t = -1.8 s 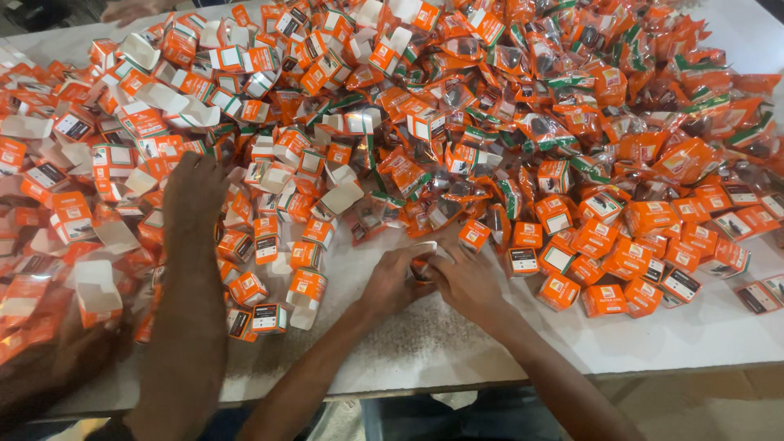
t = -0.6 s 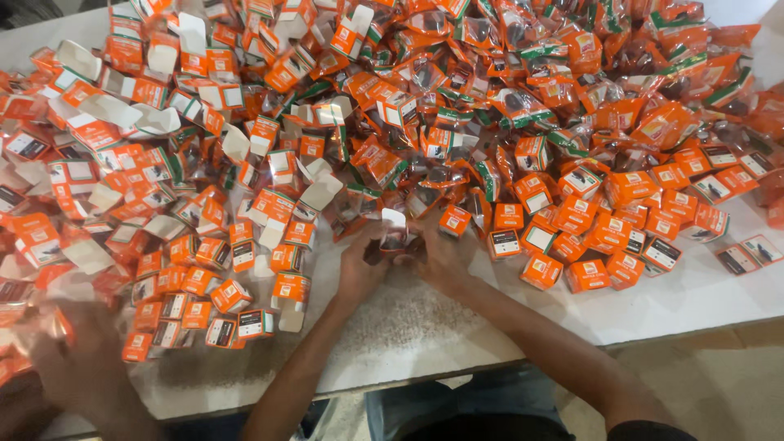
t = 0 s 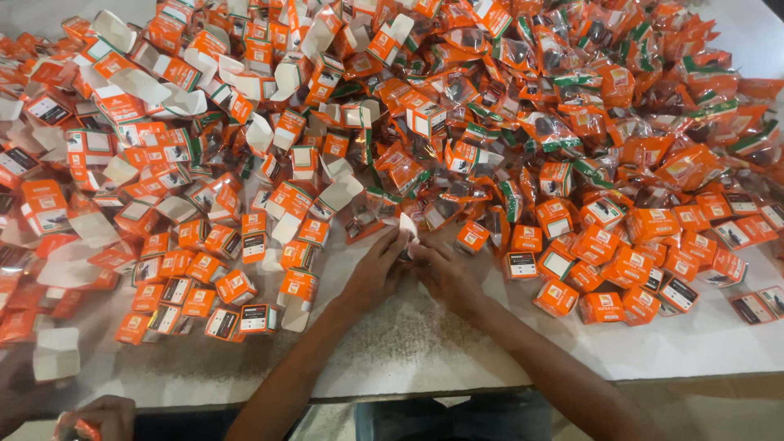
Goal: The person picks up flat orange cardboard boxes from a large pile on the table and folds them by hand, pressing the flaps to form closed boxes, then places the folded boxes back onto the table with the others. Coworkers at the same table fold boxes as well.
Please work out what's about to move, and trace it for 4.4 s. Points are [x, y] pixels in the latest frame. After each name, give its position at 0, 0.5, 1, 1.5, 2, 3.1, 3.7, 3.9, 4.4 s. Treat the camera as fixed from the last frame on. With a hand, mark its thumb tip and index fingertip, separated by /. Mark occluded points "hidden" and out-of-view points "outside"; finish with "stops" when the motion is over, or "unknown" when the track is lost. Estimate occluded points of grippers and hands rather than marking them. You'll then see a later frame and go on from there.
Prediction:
small orange cardboard box: [407, 243] [407, 240] [403, 245] [404, 249] [402, 251] [405, 253] [405, 257] [405, 255] [444, 236]
left hand: [403, 266]/[406, 230] [395, 260]/[409, 236] [400, 252]/[393, 231] [400, 245]/[401, 228] [402, 250]/[399, 240] [398, 271]/[398, 261] [400, 276]/[401, 263] [402, 280]/[406, 266] [343, 218]/[337, 209]
right hand: [417, 271]/[415, 249] [414, 269]/[413, 247] [416, 274]/[406, 252] [416, 271]/[409, 246] [411, 269]/[411, 254] [409, 267]/[407, 250] [415, 276]/[412, 264] [420, 276]/[412, 264] [385, 230]/[377, 204]

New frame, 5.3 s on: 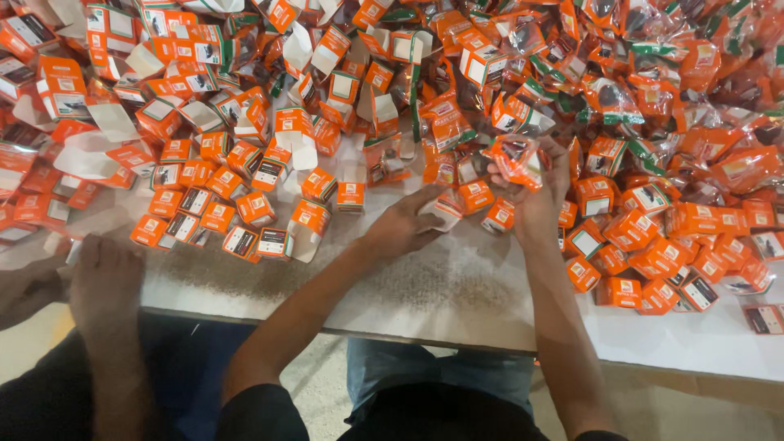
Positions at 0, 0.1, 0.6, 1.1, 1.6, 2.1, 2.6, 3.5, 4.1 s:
small orange cardboard box: [442, 211] [431, 192] [420, 196] [421, 215] [431, 206] [432, 192] [422, 181] [424, 178] [424, 190]
orange and clear plastic packet: [516, 160] [495, 171] [474, 176] [426, 202] [433, 201] [433, 190] [421, 184] hidden hidden
left hand: [444, 235]/[443, 223] [434, 224]/[430, 216] [429, 227]/[425, 164] [434, 233]/[424, 161] [434, 228]/[439, 171] [429, 219]/[436, 164] [431, 191]/[422, 162] [420, 180]/[422, 169] [409, 208]/[424, 187]
right hand: [531, 160]/[531, 148] [510, 163]/[509, 152] [473, 186]/[489, 159] [417, 244]/[425, 203] [429, 220]/[438, 203] [430, 208]/[430, 199] [423, 198]/[435, 171] [420, 202]/[426, 174] [420, 211]/[428, 187]

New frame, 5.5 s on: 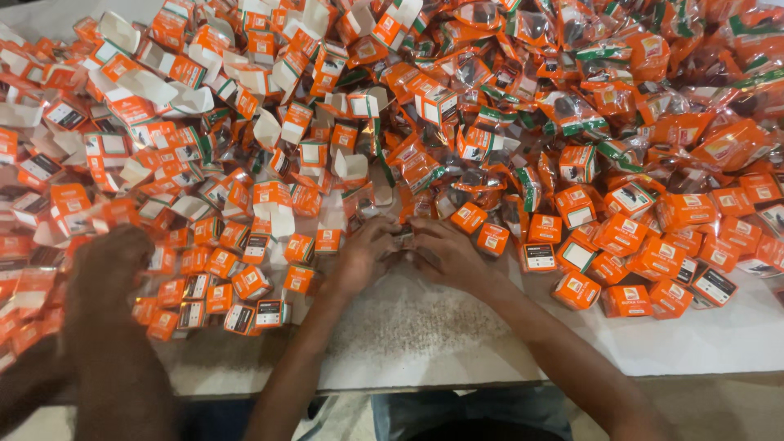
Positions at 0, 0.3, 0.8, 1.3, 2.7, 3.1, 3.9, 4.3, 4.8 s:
small orange cardboard box: [405, 236] [408, 242] [594, 165] [608, 175] stops
small orange cardboard box: hidden hidden hidden [354, 234] [442, 268] [440, 269] [424, 262] [423, 259] [433, 252]
orange and clear plastic packet: hidden hidden hidden [394, 262] [442, 264] [443, 274] [429, 268] [424, 266] hidden
left hand: [403, 260]/[397, 248] [388, 251]/[394, 225] [376, 219]/[376, 206] [373, 222]/[357, 196] [450, 297]/[433, 239] [450, 297]/[437, 245] [430, 282]/[422, 238] [426, 280]/[408, 244] [424, 278]/[429, 257]
right hand: [414, 256]/[410, 243] [417, 264]/[412, 251] [536, 218]/[548, 197] [399, 278]/[383, 251] [463, 291]/[445, 261] [456, 279]/[448, 266] [427, 288]/[430, 265] [420, 296]/[430, 263] [442, 283]/[436, 252]

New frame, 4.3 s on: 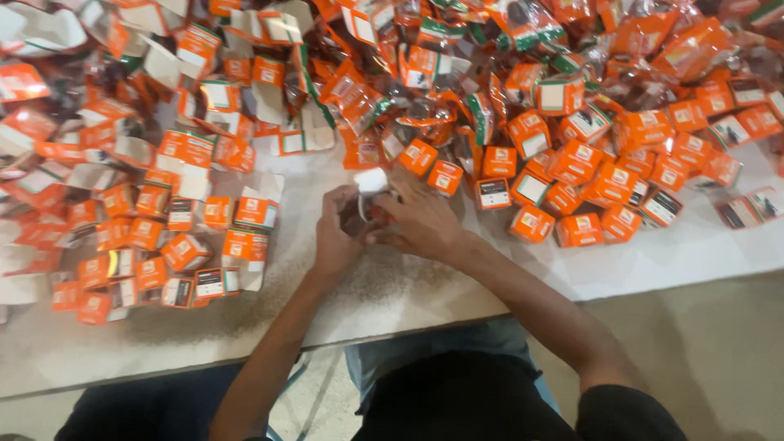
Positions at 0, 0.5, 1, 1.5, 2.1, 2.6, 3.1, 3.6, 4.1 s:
small orange cardboard box: [416, 157] [416, 157] [416, 157] [416, 157] [423, 157] [496, 148] [569, 132] hidden hidden
small orange cardboard box: [372, 202] [383, 194] [382, 207] [378, 201] [412, 197] [519, 167] [598, 148] hidden hidden
small orange cardboard box: [255, 212] [255, 212] [255, 212] [255, 212] [255, 212] [255, 212] [255, 212] [255, 212] [279, 192]
orange box with black label: [492, 194] [492, 194] [492, 194] [492, 194] [492, 194] [550, 188] [635, 169] hidden hidden
small orange cardboard box: [532, 223] [532, 223] [532, 223] [532, 223] [527, 222] [572, 211] [665, 184] hidden hidden
small orange cardboard box: [578, 230] [578, 230] [578, 230] [578, 230] [601, 224] [620, 219] [715, 183] hidden hidden
orange box with black label: [662, 207] [662, 207] [662, 207] [662, 207] [662, 207] [712, 186] hidden hidden hidden
small orange cardboard box: [499, 162] [499, 162] [499, 162] [499, 162] [499, 162] [556, 151] [634, 128] hidden hidden
orange box with white panel: [530, 187] [530, 187] [530, 187] [530, 187] [530, 187] [579, 181] [665, 153] hidden hidden
left hand: [379, 224]/[355, 188] [377, 222]/[379, 199] [375, 230]/[379, 208] [382, 227]/[378, 214] [435, 235]/[443, 158] [537, 220]/[548, 165] [613, 207]/[629, 139] [435, 267]/[432, 252] [285, 202]/[271, 169]
right hand: [373, 242]/[380, 206] [395, 225]/[385, 194] [399, 224]/[390, 203] [395, 218]/[386, 207] [479, 235]/[521, 179] [559, 233]/[618, 175] [648, 205]/[710, 128] [432, 203]/[423, 154] [401, 214]/[384, 179]

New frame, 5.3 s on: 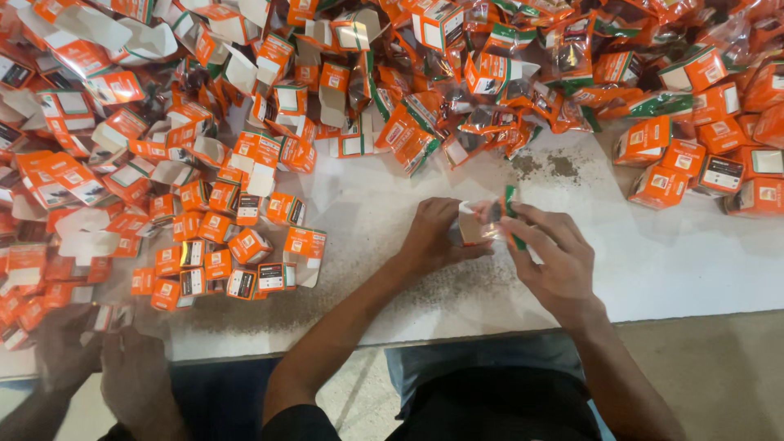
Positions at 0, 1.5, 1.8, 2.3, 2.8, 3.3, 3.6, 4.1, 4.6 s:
small orange cardboard box: [473, 227] [469, 222] [471, 216] [473, 210] [468, 214] [465, 214] [469, 218] [601, 138] [601, 138]
orange and clear plastic packet: [502, 217] [471, 216] [474, 216] hidden hidden hidden hidden hidden hidden
orange and clear plastic packet: [410, 135] [410, 135] [410, 135] [410, 135] [410, 135] [410, 135] [410, 135] [410, 135] [429, 151]
left hand: [486, 254]/[471, 211] [479, 244]/[465, 196] [477, 218]/[462, 194] [466, 241]/[469, 206] [469, 227]/[451, 211] [468, 234]/[468, 221] [465, 251]/[461, 236] [393, 150]/[358, 113] [377, 215]/[372, 180]
right hand: [509, 235]/[507, 219] [465, 263]/[482, 218] [480, 247]/[504, 203] [478, 248]/[475, 211] [482, 232]/[491, 226] [479, 231]/[474, 219] [484, 240]/[478, 227] [507, 194]/[505, 166] [431, 171]/[417, 147]

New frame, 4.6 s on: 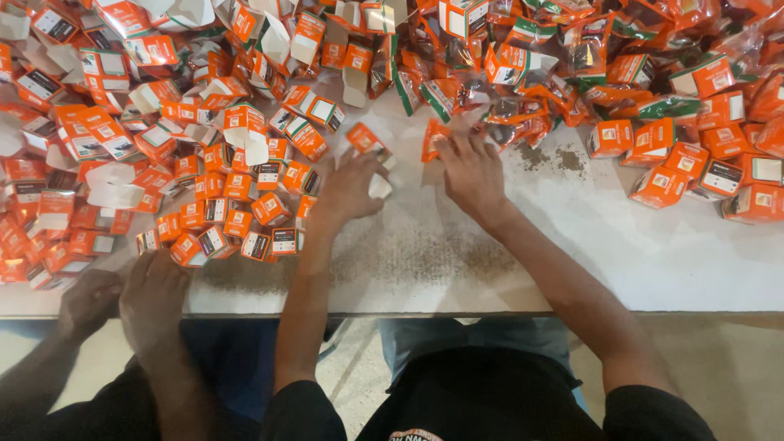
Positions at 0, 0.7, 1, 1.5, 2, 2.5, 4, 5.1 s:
small orange cardboard box: [366, 143] [360, 131] [438, 186] [475, 202] [479, 213] [474, 204] [479, 196] [481, 204]
orange and clear plastic packet: [443, 137] [480, 169] [512, 159] [505, 202] [486, 204] [478, 203] hidden hidden
left hand: [387, 196]/[385, 162] [378, 142]/[372, 111] [456, 210]/[451, 174] [477, 229]/[475, 181] [489, 242]/[486, 181] [478, 232]/[476, 179] [466, 221]/[475, 188] [471, 225]/[472, 211]
right hand: [443, 157]/[432, 132] [477, 199]/[476, 176] [520, 180]/[526, 139] [504, 234]/[515, 192] [486, 225]/[490, 209] [484, 231]/[479, 209] [486, 226]/[479, 195] [486, 224]/[483, 208]

